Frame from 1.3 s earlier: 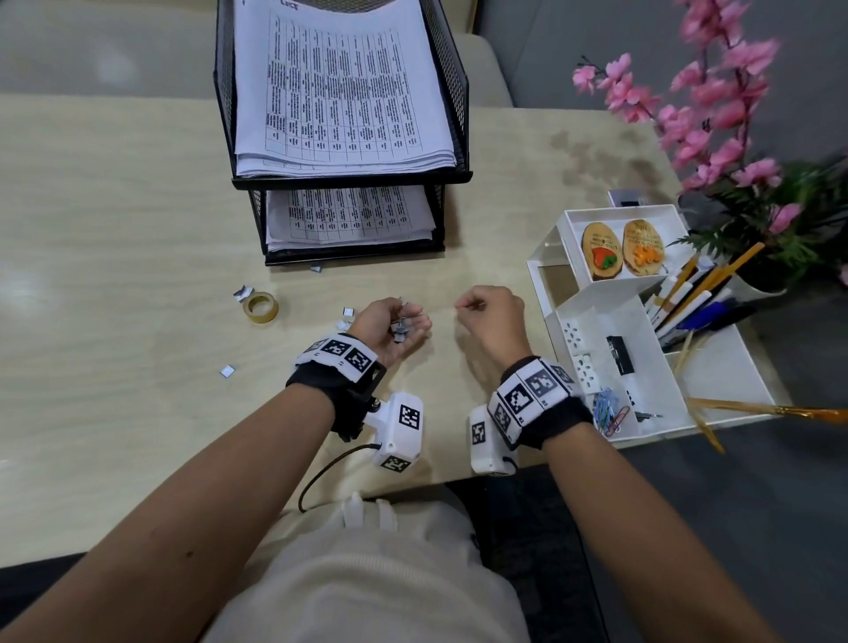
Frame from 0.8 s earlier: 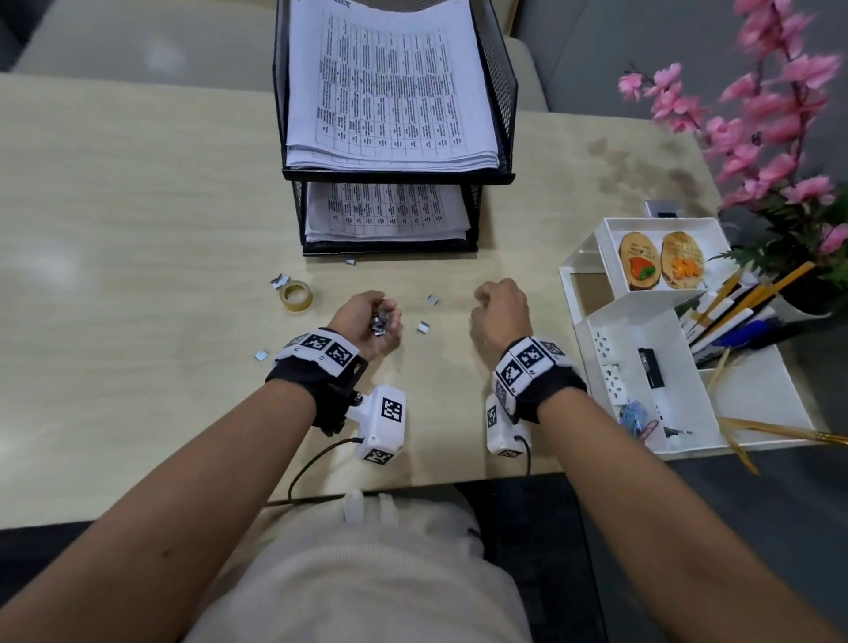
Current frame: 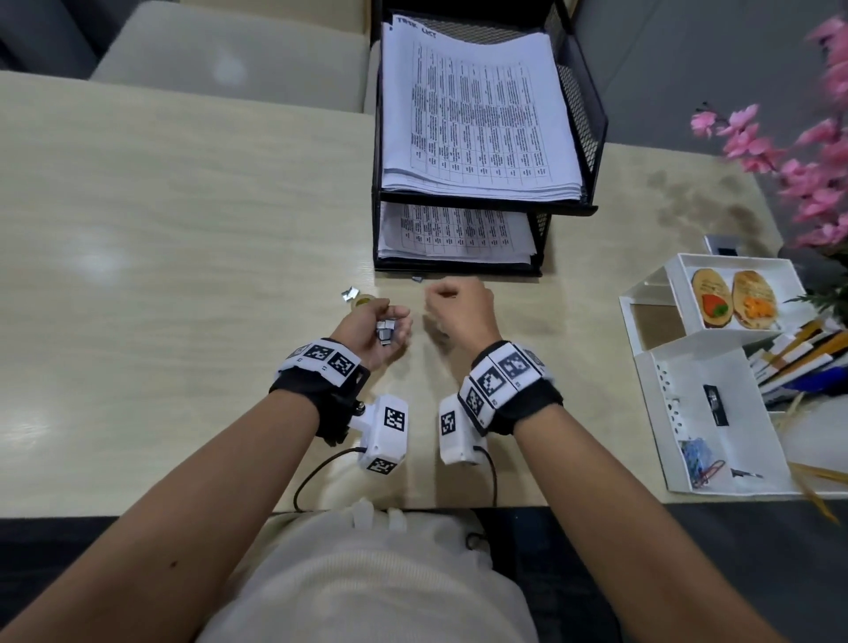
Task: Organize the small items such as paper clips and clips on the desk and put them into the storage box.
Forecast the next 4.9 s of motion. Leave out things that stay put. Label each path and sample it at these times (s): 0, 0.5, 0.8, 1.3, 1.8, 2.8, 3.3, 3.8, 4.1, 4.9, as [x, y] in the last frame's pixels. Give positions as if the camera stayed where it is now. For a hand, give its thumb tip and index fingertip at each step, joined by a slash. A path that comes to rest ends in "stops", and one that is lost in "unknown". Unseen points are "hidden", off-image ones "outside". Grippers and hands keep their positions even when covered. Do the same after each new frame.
bunch of small silver clips: [386, 330] [309, 312] [325, 312] [353, 327] [404, 349] [351, 352] [294, 343] [275, 357] [296, 352] [307, 355]
small yellowish tape roll: [363, 302] [363, 302] [363, 302] [363, 302] [363, 302] [363, 302] [363, 302] [379, 332] hidden hidden
small silver clip: [456, 341] [456, 341] [456, 341] [456, 341] [447, 337] [428, 329] hidden hidden hidden hidden
small silver clip: [350, 294] [350, 294] [350, 294] [350, 294] [350, 294] [350, 294] [347, 291] [315, 313] [293, 327] hidden
left hand: [385, 303]/[403, 313] [309, 285]/[319, 292] [324, 288]/[333, 293] [364, 307]/[364, 308] [407, 321]/[421, 334] [355, 324]/[361, 335] [295, 311]/[290, 328] [270, 326]/[270, 342] [292, 324]/[304, 330] [301, 325]/[313, 338]
right hand: [428, 298]/[420, 304] [417, 276]/[422, 282] [437, 307]/[444, 311] [453, 329]/[439, 327] [468, 320]/[457, 307] [434, 330]/[426, 325] [348, 284]/[341, 274] [368, 300]/[363, 305] [294, 323]/[291, 324] [323, 319]/[319, 317]

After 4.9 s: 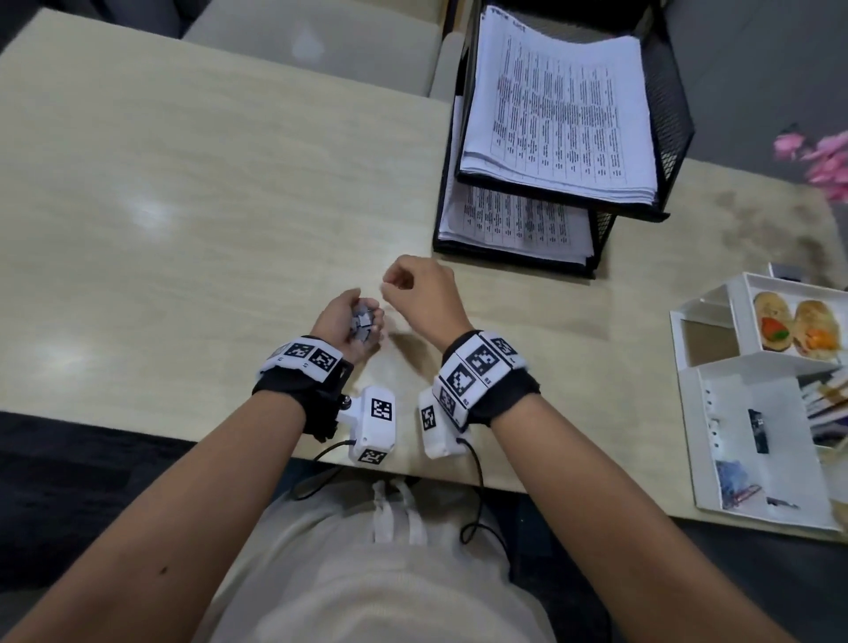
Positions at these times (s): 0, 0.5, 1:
bunch of small silver clips: [362, 321] [456, 333] [684, 387]
left hand: [359, 292]/[371, 305] [466, 309]/[463, 323] [689, 371]/[701, 379]
right hand: [385, 287]/[381, 285] [560, 378]/[542, 367] [724, 429]/[733, 416]

